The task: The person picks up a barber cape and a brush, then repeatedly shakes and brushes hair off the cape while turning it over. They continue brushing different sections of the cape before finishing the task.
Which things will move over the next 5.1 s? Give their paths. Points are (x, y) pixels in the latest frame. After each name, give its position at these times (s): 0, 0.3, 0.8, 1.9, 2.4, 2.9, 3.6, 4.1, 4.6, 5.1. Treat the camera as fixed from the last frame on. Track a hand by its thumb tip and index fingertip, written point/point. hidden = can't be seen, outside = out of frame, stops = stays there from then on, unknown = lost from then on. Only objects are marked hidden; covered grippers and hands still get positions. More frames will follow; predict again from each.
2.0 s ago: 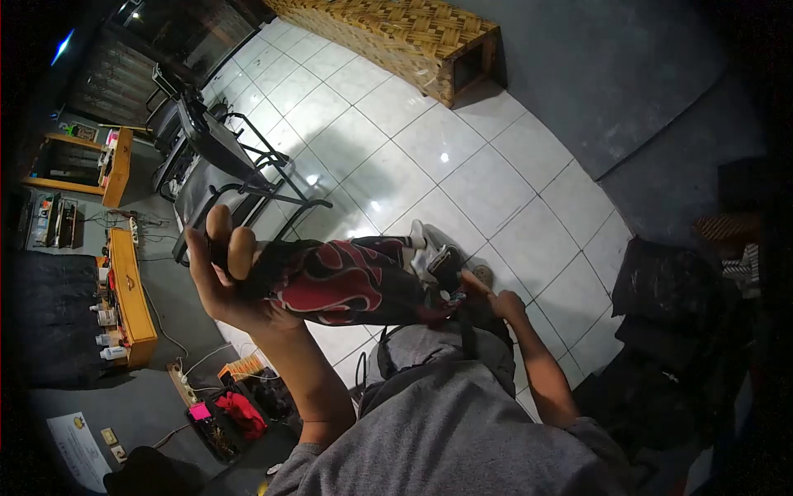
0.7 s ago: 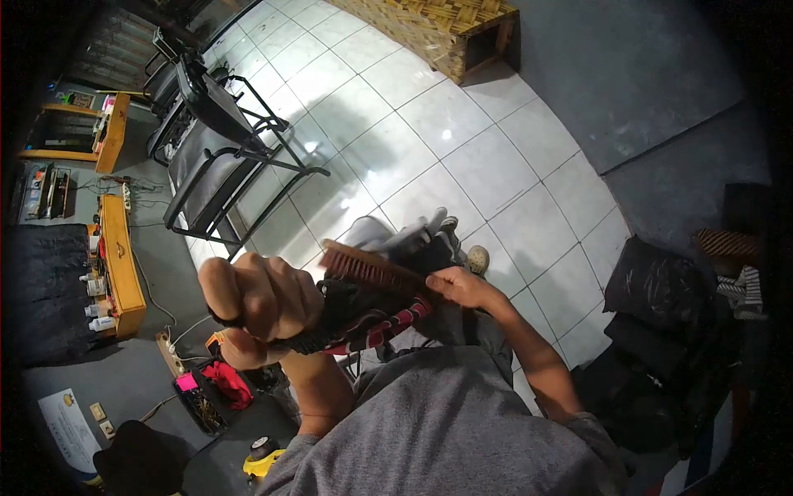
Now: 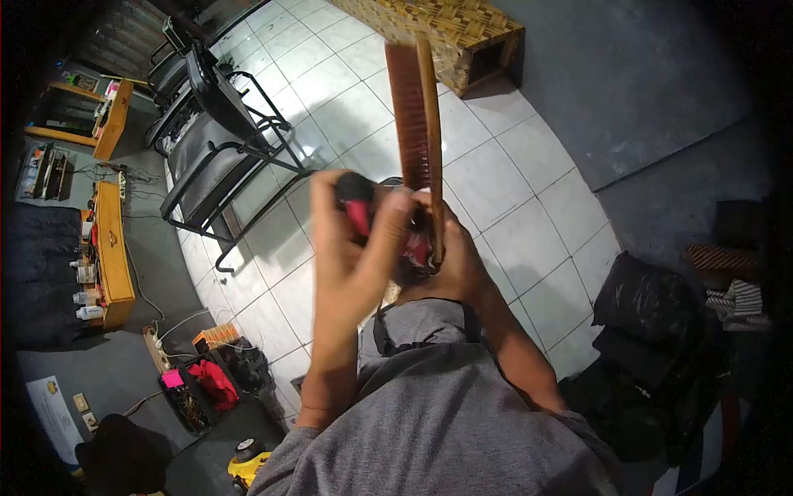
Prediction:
patterned barber cape: (378, 223) (364, 204) (336, 222) (400, 230) (352, 224) (286, 230) (317, 204) (325, 208) (330, 198) (409, 207)
wooden hand brush: (416, 136) (406, 108) (443, 159) (447, 208) (465, 201) (438, 279) (408, 237) (500, 175) (458, 258) (369, 200)
left hand: (409, 199)/(377, 189) (399, 206)/(365, 184) (238, 199)/(225, 200) (411, 195)/(386, 188) (355, 195)/(277, 160) (223, 214)/(189, 171) (236, 272)/(218, 270) (270, 278)/(257, 269) (252, 248)/(232, 229) (349, 145)/(281, 160)
right hand: (398, 278)/(417, 206) (363, 250)/(371, 201) (420, 242)/(443, 225) (459, 281)/(459, 275) (480, 255)/(476, 259) (460, 291)/(468, 287) (449, 270)/(443, 265) (501, 236)/(493, 254) (475, 268)/(480, 272) (447, 247)/(441, 230)

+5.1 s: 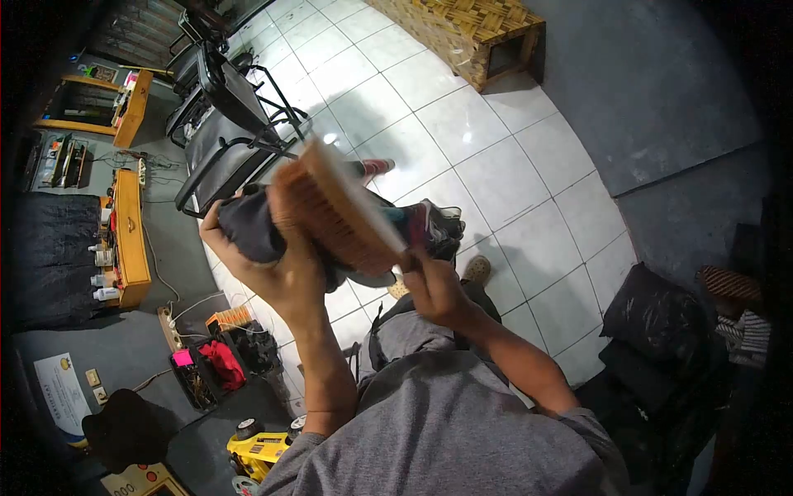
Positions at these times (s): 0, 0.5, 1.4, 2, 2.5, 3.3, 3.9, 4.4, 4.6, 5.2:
patterned barber cape: (347, 242) (306, 249) (350, 237) (397, 241) (335, 259) (309, 287) (322, 266) (284, 287) (296, 275) (282, 284)
wooden hand brush: (341, 217) (478, 235) (444, 205) (469, 105) (411, 245) (382, 253) (453, 176) (470, 273) (472, 231) (457, 275)
left hand: (281, 188)/(232, 200) (251, 203)/(217, 210) (308, 196)/(279, 199) (364, 268)/(344, 254) (273, 204)/(278, 196) (199, 260)/(227, 234) (209, 286)/(246, 241) (122, 310)/(153, 273) (183, 251)/(187, 244) (174, 262)/(172, 233)
right hand: (415, 267)/(413, 248) (486, 257)/(491, 266) (440, 259)/(460, 249) (472, 172)/(481, 173) (438, 273)/(444, 269) (426, 273)/(432, 275) (460, 240)/(460, 235) (473, 278)/(480, 283) (480, 248)/(481, 257) (461, 283)/(466, 279)

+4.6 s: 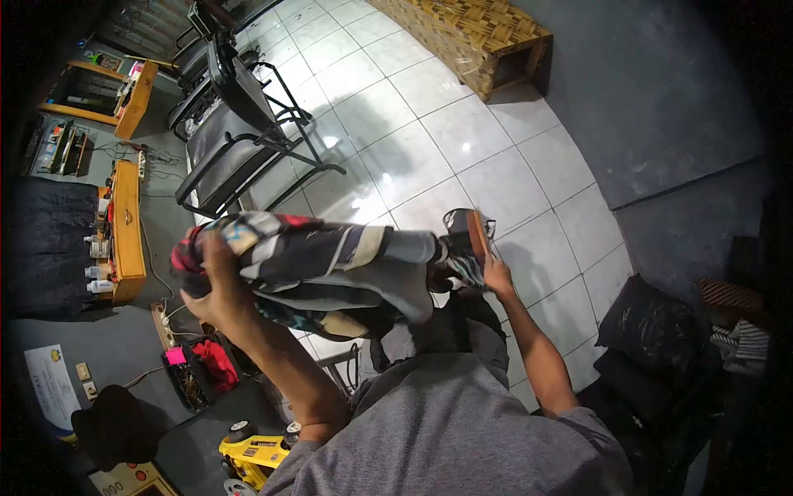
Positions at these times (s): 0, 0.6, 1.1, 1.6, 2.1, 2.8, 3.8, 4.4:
patterned barber cape: (316, 273) (300, 281) (341, 303) (357, 337) (339, 309) (336, 268) (378, 264) (297, 275)
wooden hand brush: (478, 238) (461, 282) (351, 203) (489, 277) (369, 255) (333, 173) (419, 167) (461, 277)
left hand: (195, 241)/(198, 235) (184, 253)/(182, 221) (291, 316)/(258, 277) (238, 371)/(214, 319) (205, 351)/(169, 271) (190, 250)/(196, 237) (322, 366)/(286, 268) (206, 332)/(175, 300)
right hand: (486, 255)/(486, 263) (465, 289)/(470, 285) (419, 262)/(411, 262) (497, 286)/(506, 290) (429, 291)/(424, 282) (406, 287)/(408, 260) (441, 249)/(438, 247) (472, 283)/(481, 289)

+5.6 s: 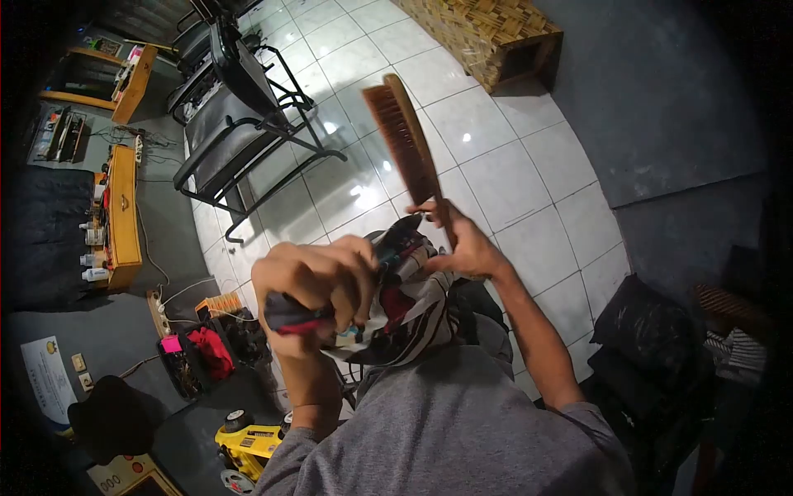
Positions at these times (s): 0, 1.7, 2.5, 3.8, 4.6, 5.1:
patterned barber cape: (390, 304) (349, 229) (341, 228) (308, 204) (337, 229) (399, 189)
wooden hand brush: (406, 149) (481, 168) (443, 141) (473, 257) (496, 280) (417, 175)
left hand: (324, 342)/(306, 308) (300, 186)/(328, 196) (291, 221)/(239, 161) (261, 200)/(206, 175) (239, 224)/(185, 200) (395, 196)/(316, 149)
right hand: (424, 268)/(424, 215) (452, 256)/(443, 248) (417, 240)/(436, 225) (474, 276)/(478, 279) (498, 290)/(502, 294) (448, 243)/(446, 236)

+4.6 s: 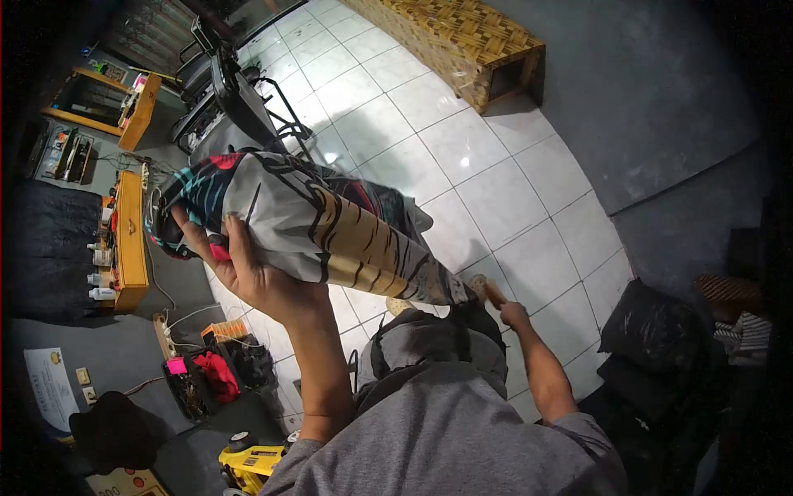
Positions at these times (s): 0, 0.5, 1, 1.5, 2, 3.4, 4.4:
patterned barber cape: (316, 229) (365, 191) (364, 213) (337, 206) (358, 223) (327, 258) (300, 262)
wooden hand brush: (493, 294) (398, 189) (488, 228) (427, 240) (450, 162) (472, 265) (463, 257)
left hand: (233, 223)/(190, 204) (360, 195)/(295, 162) (276, 199)/(232, 185) (274, 230)/(224, 207) (313, 256)/(267, 218) (287, 251)/(263, 248) (260, 256)/(251, 239)
right hand: (496, 304)/(500, 308) (431, 251)/(430, 245) (495, 260)/(491, 268) (463, 278)/(466, 280) (471, 241)/(462, 250) (485, 279)/(487, 292) (471, 276)/(476, 294)

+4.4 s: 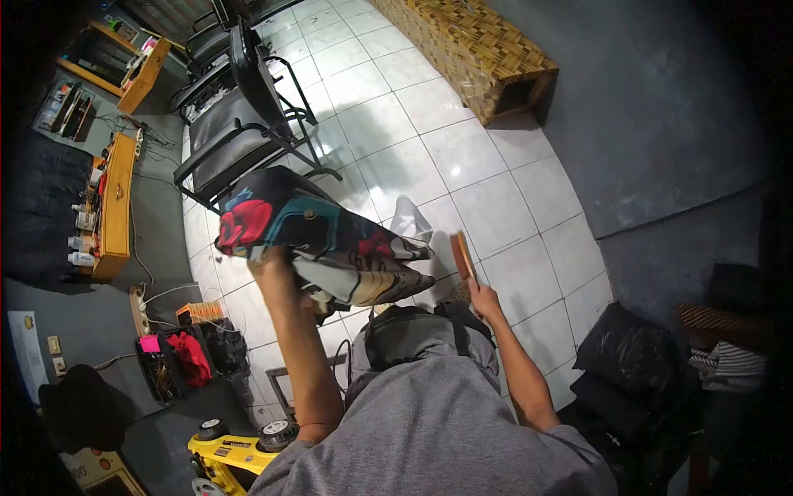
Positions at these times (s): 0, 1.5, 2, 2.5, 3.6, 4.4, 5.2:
patterned barber cape: (322, 242) (343, 273) (338, 271) (339, 246) (352, 203) (399, 275) (389, 244)
wooden hand brush: (463, 260) (387, 214) (369, 206) (410, 158) (426, 47) (451, 290) (459, 297)
left hand: (280, 231)/(270, 212) (345, 299)/(340, 270) (318, 294)/(311, 270) (258, 257)/(258, 232) (264, 202)/(259, 193) (356, 333)/(352, 324) (342, 340)/(344, 335)
right hand: (470, 279)/(472, 298) (371, 266)/(368, 263) (384, 280)/(388, 268) (439, 224)/(438, 210) (481, 136)/(478, 123) (479, 317)/(484, 317) (486, 314)/(484, 309)

